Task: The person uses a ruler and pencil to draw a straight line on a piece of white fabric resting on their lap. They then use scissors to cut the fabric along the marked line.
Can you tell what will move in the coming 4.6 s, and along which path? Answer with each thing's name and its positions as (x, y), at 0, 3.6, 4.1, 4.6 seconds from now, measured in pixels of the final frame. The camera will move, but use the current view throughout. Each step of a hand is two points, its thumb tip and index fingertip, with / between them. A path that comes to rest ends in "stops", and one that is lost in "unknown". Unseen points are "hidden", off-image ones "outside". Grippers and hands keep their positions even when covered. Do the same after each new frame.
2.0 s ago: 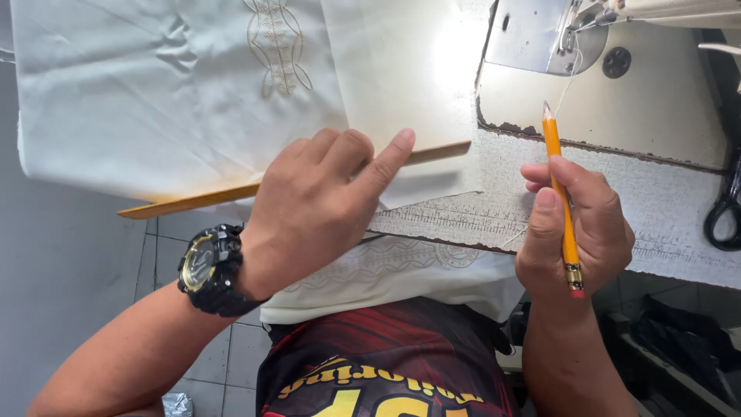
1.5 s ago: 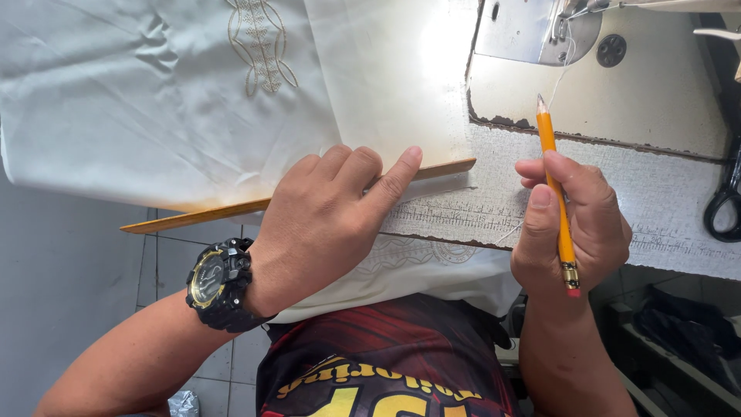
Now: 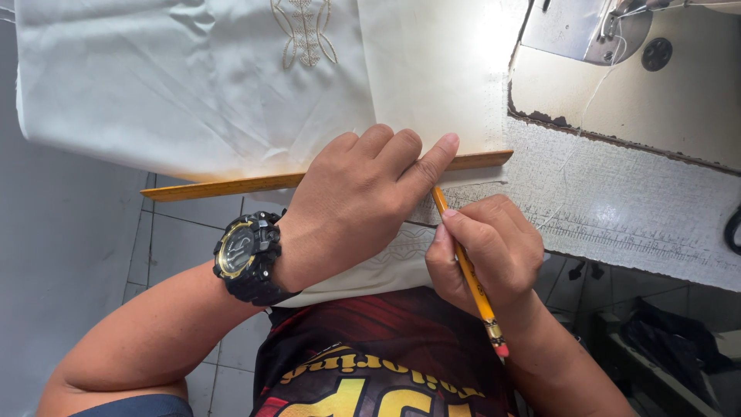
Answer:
orange wooden ruler: (328, 177) (388, 73) (390, 68) (390, 65)
yellow pencil with red eraser: (467, 265) (453, 278) (455, 268) (454, 267)
right hand: (447, 223)/(448, 219) (421, 268)/(409, 260) (423, 256)/(413, 257) (421, 256)/(412, 258)

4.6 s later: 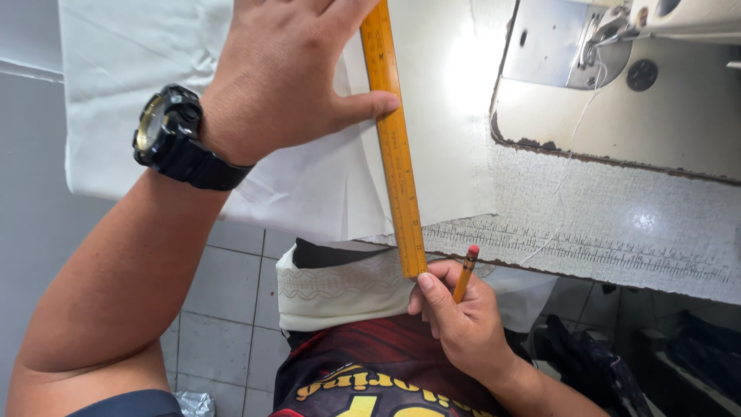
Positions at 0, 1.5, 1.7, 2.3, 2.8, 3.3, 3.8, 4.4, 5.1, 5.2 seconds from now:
orange wooden ruler: (387, 98) (393, 124) (391, 117) (384, 103) (514, 144) (422, 153) (385, 158) (399, 139) (402, 142) (404, 145)
yellow pencil with red eraser: (461, 287) outside (439, 7) (505, 222) (544, 346) (489, 324) (458, 311) (459, 311) (561, 204) (503, 108)
white embroidered fabric panel: (301, 93) (301, 93) (301, 93) (301, 93) (269, 68) (277, 94) (285, 94) stops
right hand: (427, 278)/(419, 280) outside (424, 16)/(426, 19) (463, 294)/(442, 298) (511, 321)/(492, 333) (454, 312)/(454, 342) (424, 304)/(424, 330) (426, 303)/(428, 328) (565, 188)/(525, 185) (495, 112)/(479, 87)

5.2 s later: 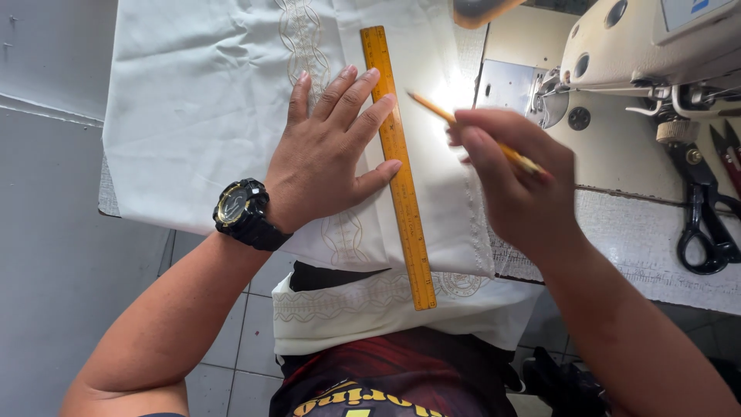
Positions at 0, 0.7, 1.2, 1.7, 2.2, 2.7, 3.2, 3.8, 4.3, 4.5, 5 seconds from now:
orange wooden ruler: (399, 169) (398, 166) (404, 213) (445, 191) (396, 186) (395, 156) (397, 150) (397, 149) (396, 149) (395, 157) (395, 158)
yellow pencil with red eraser: (478, 136) (461, 169) (471, 337) (509, 342) (452, 320) (469, 327) (511, 326) (520, 184) (456, 92) (449, 89) (487, 289)
white embroidered fabric panel: (299, 125) (299, 125) (299, 125) (306, 144) (307, 150) (307, 138) stops
left hand: (396, 165)/(389, 103) (396, 166)/(388, 102) (403, 208)/(395, 147) (353, 145)/(329, 67) (399, 212)/(385, 130) (394, 181)/(383, 98) (394, 173)/(384, 88) stops
right hand: (473, 138)/(459, 120) (452, 168)/(436, 160) (438, 333)/(429, 334) (474, 329)/(465, 341) (420, 310)/(415, 324) (438, 317)/(420, 314) (529, 314)/(470, 301) (557, 189)/(509, 172) (450, 95)/(444, 70) (442, 90)/(437, 67) (481, 289)/(461, 267)

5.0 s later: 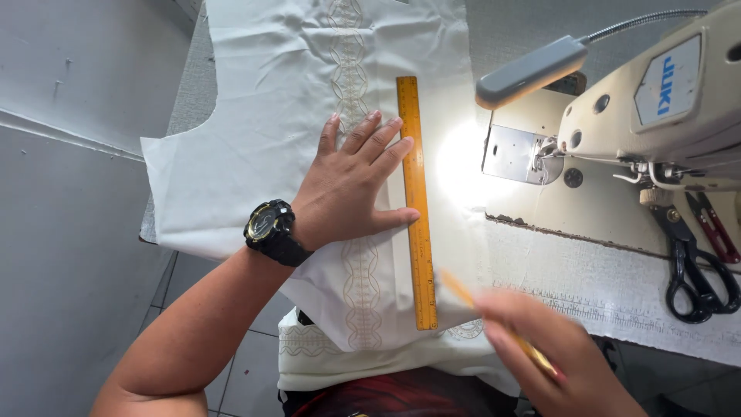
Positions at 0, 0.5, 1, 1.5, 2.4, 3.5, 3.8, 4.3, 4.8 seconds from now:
orange wooden ruler: (417, 204) (417, 234) (447, 219) (414, 204) (415, 190) (415, 190) (419, 214) (482, 255) (472, 265)
yellow pencil with red eraser: (504, 328) (466, 357) (496, 373) (460, 350) (519, 211) (514, 330) (519, 369) (525, 416) hidden
white embroidered fabric panel: (336, 174) (336, 174) (342, 202) (337, 192) stops
left hand: (414, 217)/(408, 141) (415, 246)/(409, 172) (387, 225)/(369, 158) (419, 222)/(410, 150) (419, 204)/(407, 132) (417, 204)/(406, 132) (423, 229)/(413, 156) (372, 256)/(343, 195) (354, 243)/(313, 176)
right hand: (498, 327)/(478, 306) (435, 348)/(435, 370) (462, 358)/(460, 385) (432, 337)/(426, 357) (514, 216)/(507, 190) (501, 316)/(485, 301) (475, 353)/(458, 356) (503, 398)/(496, 409) outside/(495, 393)

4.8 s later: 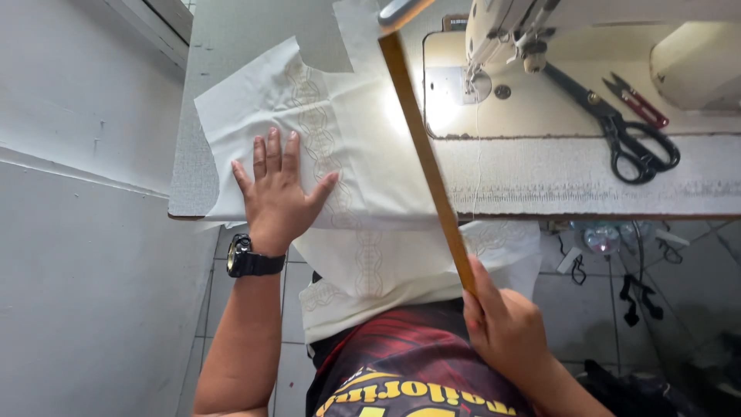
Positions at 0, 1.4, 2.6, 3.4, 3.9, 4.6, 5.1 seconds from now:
orange wooden ruler: (430, 169) (408, 174) (393, 147) stops
yellow pencil with red eraser: hidden hidden (454, 255) (453, 255) (491, 152) (395, 62) (522, 286)
left hand: (334, 178)/(294, 136) (336, 173)/(295, 132) (369, 147)/(379, 124) (369, 148)/(378, 125) (404, 173)/(378, 126) stops
right hand: (469, 304)/(472, 267) (440, 275)/(437, 232) (429, 240)/(429, 206) (428, 240)/(428, 206) (477, 135)/(453, 138) (389, 67)/(384, 64) (505, 276)/(486, 286)

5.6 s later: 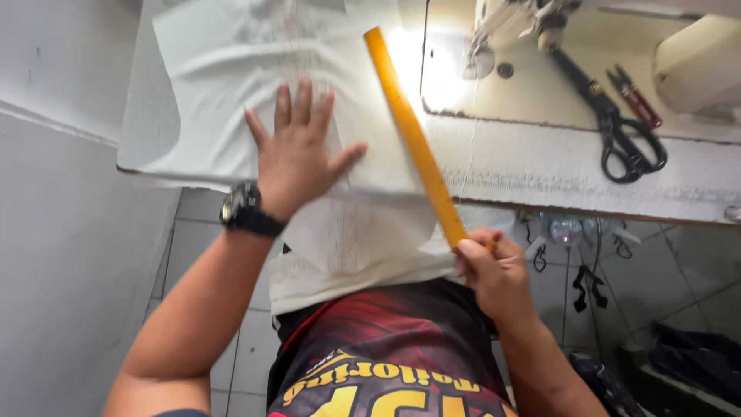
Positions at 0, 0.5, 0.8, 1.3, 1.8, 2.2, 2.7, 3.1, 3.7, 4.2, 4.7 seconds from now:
orange wooden ruler: (415, 141) (447, 154) (397, 131) (391, 127) stops
yellow pencil with red eraser: (490, 247) (505, 272) (455, 240) (445, 243) (444, 242) (443, 246) (454, 233) (469, 246) (470, 251) stops
white embroidered fabric panel: (301, 127) (297, 97) (290, 94) (287, 105) (284, 108) (284, 108) (285, 113) (287, 113) stops
left hand: (363, 145)/(328, 98) (332, 38)/outside (352, 104)/(313, 58) (390, 133)/(378, 94) (381, 124)/(380, 94) (379, 122)/(378, 94) (374, 121)/(378, 94) (369, 118)/(378, 94) (376, 122)/(377, 94) (392, 142)/(376, 94) (393, 143)/(375, 97)
right hand: (464, 247)/(458, 262) (481, 266)/(473, 280) (438, 231)/(427, 239) (431, 225)/(417, 231) (429, 226)/(420, 237) (427, 228)/(416, 239) (431, 228)/(445, 222) (446, 238)/(447, 244) (447, 245)/(449, 253) (452, 247)/(455, 253) (455, 245)/(458, 252)

